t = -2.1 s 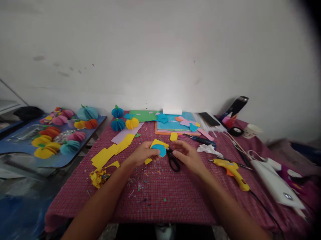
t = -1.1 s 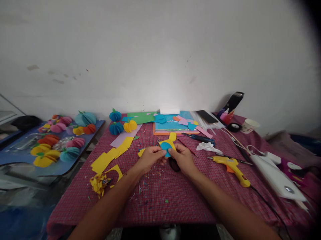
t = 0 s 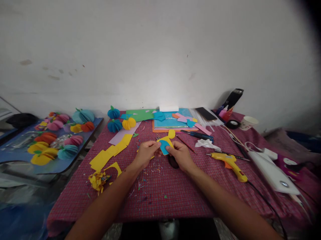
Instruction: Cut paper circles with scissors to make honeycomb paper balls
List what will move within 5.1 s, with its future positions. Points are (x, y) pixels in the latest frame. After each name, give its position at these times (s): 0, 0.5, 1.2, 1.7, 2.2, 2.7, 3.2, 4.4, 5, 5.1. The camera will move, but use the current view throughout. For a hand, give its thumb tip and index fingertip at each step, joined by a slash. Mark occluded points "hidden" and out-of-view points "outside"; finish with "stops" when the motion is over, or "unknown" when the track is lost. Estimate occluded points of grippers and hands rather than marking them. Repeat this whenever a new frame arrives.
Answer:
blue paper circle template: (165, 147) (164, 147) (164, 146) (160, 147) (152, 141) (151, 140) (149, 139) (162, 147) stops
yellow paper square: (167, 141) (166, 142) (166, 141) (162, 142) (155, 137) (154, 135) (152, 136) (165, 144) stops
black-handled scissors: (173, 161) (173, 161) (173, 161) (173, 161) (170, 152) (168, 151) (174, 138) hidden hidden hidden
left hand: (160, 143)/(162, 147) (161, 143)/(161, 148) (163, 145)/(164, 147) (160, 144)/(159, 148) (152, 138)/(150, 142) (150, 137)/(149, 140) (148, 137)/(147, 139) (162, 145)/(161, 148) stops
right hand: (167, 147)/(170, 151) (166, 148)/(170, 151) (167, 147)/(168, 150) (167, 145)/(167, 151) (173, 156)/(176, 153) (173, 158)/(174, 153) (181, 144)/(175, 140) (164, 150)/(163, 153) stops

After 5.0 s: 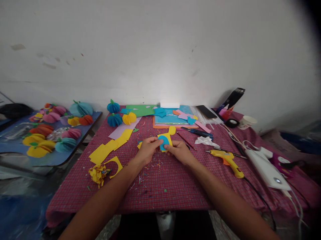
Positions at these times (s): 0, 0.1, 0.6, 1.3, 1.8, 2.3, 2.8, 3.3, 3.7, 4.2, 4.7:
blue paper circle template: (164, 143) (164, 143) (163, 143) (164, 143) (158, 139) (153, 136) (150, 134) (145, 131) (146, 132) (153, 135) (153, 136)
yellow paper square: (167, 139) (167, 139) (166, 139) (167, 139) (161, 136) (156, 132) (154, 131) (148, 128) (148, 126) (152, 128) (154, 129)
black-handled scissors: hidden hidden hidden hidden (174, 148) (171, 145) (175, 139) (171, 143) (169, 145) stops
left hand: (164, 140)/(162, 143) (164, 140)/(162, 143) (164, 141)/(163, 143) (164, 141)/(163, 144) (157, 137)/(157, 139) (153, 134)/(152, 135) (149, 131)/(149, 133) (144, 129)/(143, 131) (145, 129)/(145, 131) (152, 132)/(151, 134) (153, 133)/(152, 136)
right hand: (164, 146)/(164, 150) (164, 146)/(164, 150) (164, 147)/(164, 150) (165, 146)/(166, 151) (174, 142)/(174, 145) (176, 151)/(175, 146) (179, 142)/(174, 141) (175, 147)/(169, 146) (172, 148)/(168, 148) (171, 148)/(167, 147) (169, 149)/(165, 146)

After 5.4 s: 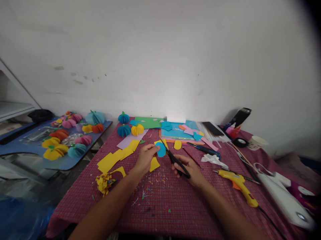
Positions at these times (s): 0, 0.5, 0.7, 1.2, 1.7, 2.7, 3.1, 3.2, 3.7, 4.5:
yellow paper square: (162, 142) (163, 143) (163, 144) (163, 144) (163, 144) (165, 147) stops

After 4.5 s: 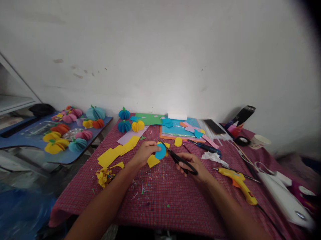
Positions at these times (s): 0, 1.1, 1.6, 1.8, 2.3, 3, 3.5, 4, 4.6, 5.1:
blue paper circle template: (160, 151) (160, 152) (160, 153) (160, 153) (160, 154) (161, 156) (161, 157) stops
yellow paper square: (165, 145) (165, 145) (164, 146) (164, 146) (165, 148) (165, 152) (166, 154) (166, 157) (166, 157) (165, 154)
left hand: (161, 149)/(158, 151) (162, 149)/(158, 152) (161, 150)/(157, 152) (161, 150)/(157, 152) (162, 152)/(157, 154) (162, 154)/(159, 155) (162, 155)/(159, 156) stops

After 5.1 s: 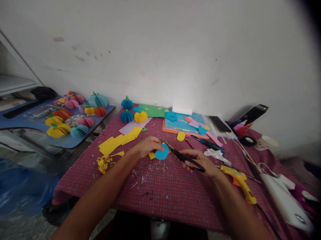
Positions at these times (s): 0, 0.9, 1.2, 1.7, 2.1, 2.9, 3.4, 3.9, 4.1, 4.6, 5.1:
yellow paper square: (168, 147) (168, 148) (168, 150) (170, 153) stops
left hand: (165, 150)/(160, 149) (165, 151)/(160, 150) (164, 152)/(163, 152) (165, 154)/(164, 154) stops
right hand: (184, 162)/(178, 156) (185, 163)/(178, 157) (185, 162)/(178, 156) (188, 164)/(180, 157) stops

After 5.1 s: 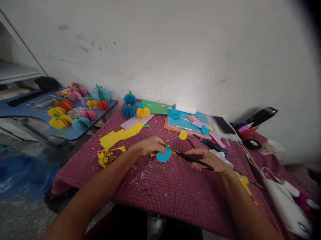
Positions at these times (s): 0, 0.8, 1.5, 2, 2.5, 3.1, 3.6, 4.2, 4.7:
blue paper circle template: (164, 155) (164, 156) (164, 154) (163, 134) (162, 133) (170, 136) (171, 139) (171, 140) (165, 133)
black-handled scissors: (188, 158) (189, 158) (192, 150) (185, 151) (193, 158) (229, 166) stops
yellow paper circle: hidden hidden hidden hidden hidden hidden hidden (176, 137) (198, 133)
left hand: (168, 153)/(165, 153) (167, 154)/(163, 154) (168, 152)/(161, 152) (164, 132)/(160, 135) (163, 131)/(160, 133) (169, 135)/(166, 138) (170, 139)/(166, 142) (170, 140)/(168, 143) (165, 133)/(163, 135)
right hand: (191, 163)/(183, 155) (192, 166)/(183, 157) (194, 157)/(188, 149) (185, 159)/(185, 155) (196, 165)/(193, 157) (174, 136)/(172, 141) (176, 140)/(175, 145) (176, 141)/(176, 144) (201, 133)/(198, 138)

